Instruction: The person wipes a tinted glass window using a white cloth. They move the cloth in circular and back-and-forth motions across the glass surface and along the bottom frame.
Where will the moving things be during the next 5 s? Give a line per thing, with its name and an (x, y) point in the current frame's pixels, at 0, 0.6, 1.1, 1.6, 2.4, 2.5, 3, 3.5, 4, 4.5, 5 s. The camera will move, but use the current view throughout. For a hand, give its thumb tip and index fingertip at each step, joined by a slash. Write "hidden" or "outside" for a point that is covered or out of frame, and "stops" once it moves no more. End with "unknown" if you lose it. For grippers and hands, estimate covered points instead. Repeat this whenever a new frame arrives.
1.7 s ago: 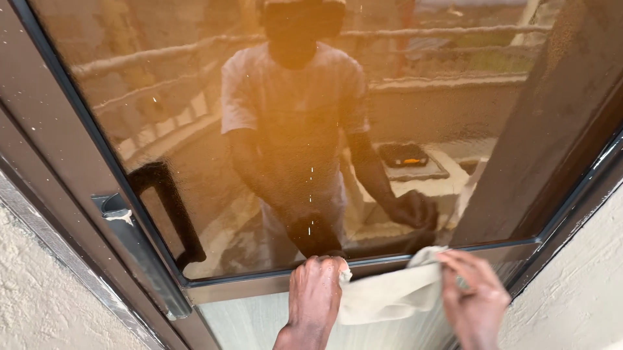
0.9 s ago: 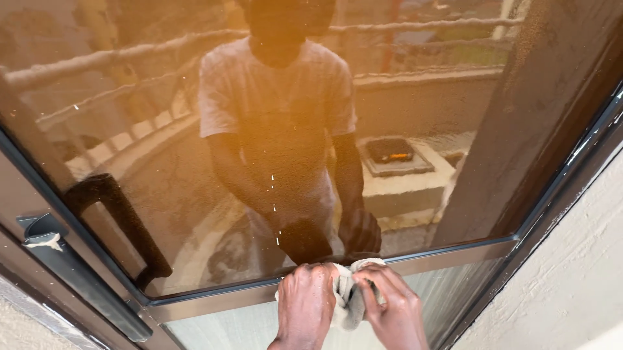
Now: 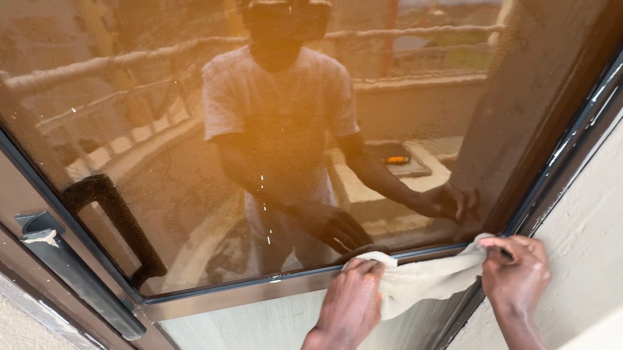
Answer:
white cloth: (428, 278) (440, 290) (459, 284) (440, 287) (360, 299) (344, 291) (335, 299) (276, 293) (297, 301) (225, 310) (201, 296)
left hand: (370, 295)/(383, 276) (417, 298)/(426, 275) (416, 296)/(426, 284) (421, 298)/(424, 282) (344, 310)/(344, 288) (341, 310)/(340, 288) (276, 304)/(272, 278) (271, 300)/(272, 285) (252, 302)/(249, 281) (208, 315)/(192, 288) (202, 308)/(191, 286)
right hand: (496, 247)/(486, 237) (475, 262)/(473, 258) (514, 257)/(500, 251) (471, 263)/(468, 266) (383, 277)/(374, 270) (352, 281)/(346, 271) (391, 267)/(389, 257) (288, 290)/(278, 279) (335, 276)/(335, 261) (256, 299)/(232, 295) (224, 310)/(189, 297)

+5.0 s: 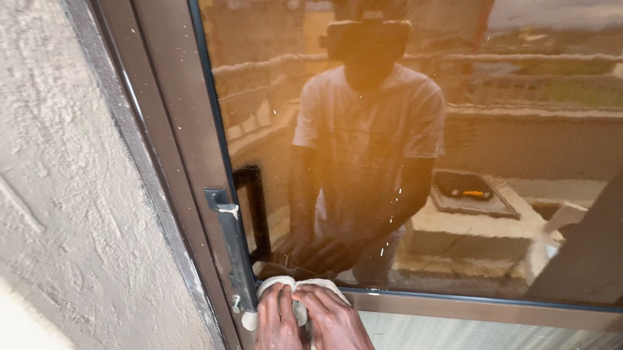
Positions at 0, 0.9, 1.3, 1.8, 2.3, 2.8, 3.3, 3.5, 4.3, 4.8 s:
white cloth: (298, 297) (276, 315) (344, 313) (420, 320) (403, 339) (477, 347) (475, 346) (498, 341) outside outside
left hand: (293, 308)/(287, 284) (275, 329)/(273, 321) (330, 294)/(331, 281) (360, 302)/(361, 298) (373, 317)/(374, 324) (413, 336)/(428, 324) (428, 322)/(436, 329) (438, 327)/(449, 326) (459, 334)/(484, 341) (466, 328)/(488, 339)
right hand: (319, 315)/(293, 295) (281, 328)/(269, 291) (358, 300)/(351, 288) (480, 290)/(487, 288) (436, 338)/(431, 331) (518, 327)/(503, 320) (510, 322)/(505, 307) (553, 317)/(554, 306) (620, 328)/(609, 313) (541, 337)/(527, 320)

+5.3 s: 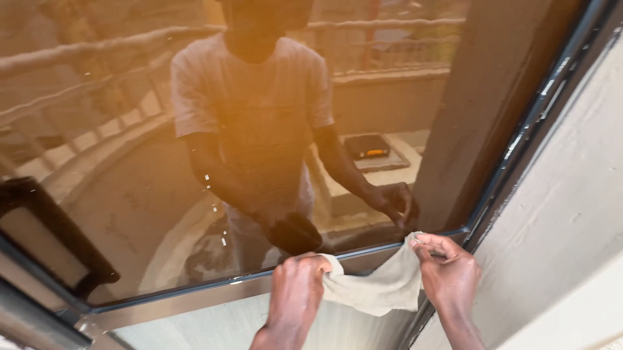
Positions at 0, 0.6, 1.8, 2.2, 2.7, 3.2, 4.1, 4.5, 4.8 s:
white cloth: (378, 287) (283, 300) (400, 277) (405, 282) (401, 280) (402, 285) (405, 285) (401, 284) (400, 280)
left hand: (311, 281)/(334, 278) (254, 285)/(267, 286) (328, 287)/(347, 282) (336, 286)/(356, 283) (337, 286)/(356, 283) (338, 282)/(354, 282) (337, 278)/(353, 282) (338, 277)/(356, 282) (342, 275)/(361, 277)
right hand: (416, 243)/(417, 241) (297, 276)/(286, 271) (470, 234)/(463, 246) (472, 236)/(474, 239) (469, 233)/(475, 240) (470, 238)/(473, 240) (470, 240)/(474, 238) (464, 239)/(475, 236) (471, 242)/(472, 235)

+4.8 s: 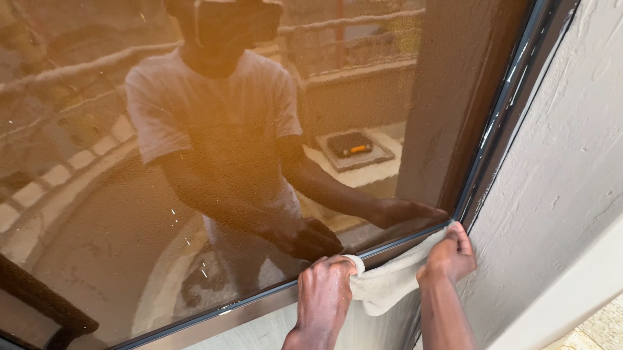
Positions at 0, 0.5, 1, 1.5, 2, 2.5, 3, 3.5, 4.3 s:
white cloth: (391, 278) (388, 274) (391, 276) (382, 289) (363, 278) (382, 286) (346, 295) (322, 308) (297, 312)
left hand: (335, 282)/(353, 281) (332, 280)/(351, 280) (336, 282)/(356, 276) (338, 273)/(359, 268) (337, 274)/(356, 271) (333, 295)/(348, 290) (320, 295)/(337, 287) (275, 305)/(290, 305) (237, 316)/(255, 308)
right hand: (454, 231)/(454, 223) (453, 220)/(448, 229) (454, 219)/(452, 226) (410, 242)/(408, 239) (374, 267)/(364, 255) (420, 238)/(414, 227) (360, 279)/(344, 268) (355, 276)/(339, 265) (335, 287)/(315, 274)

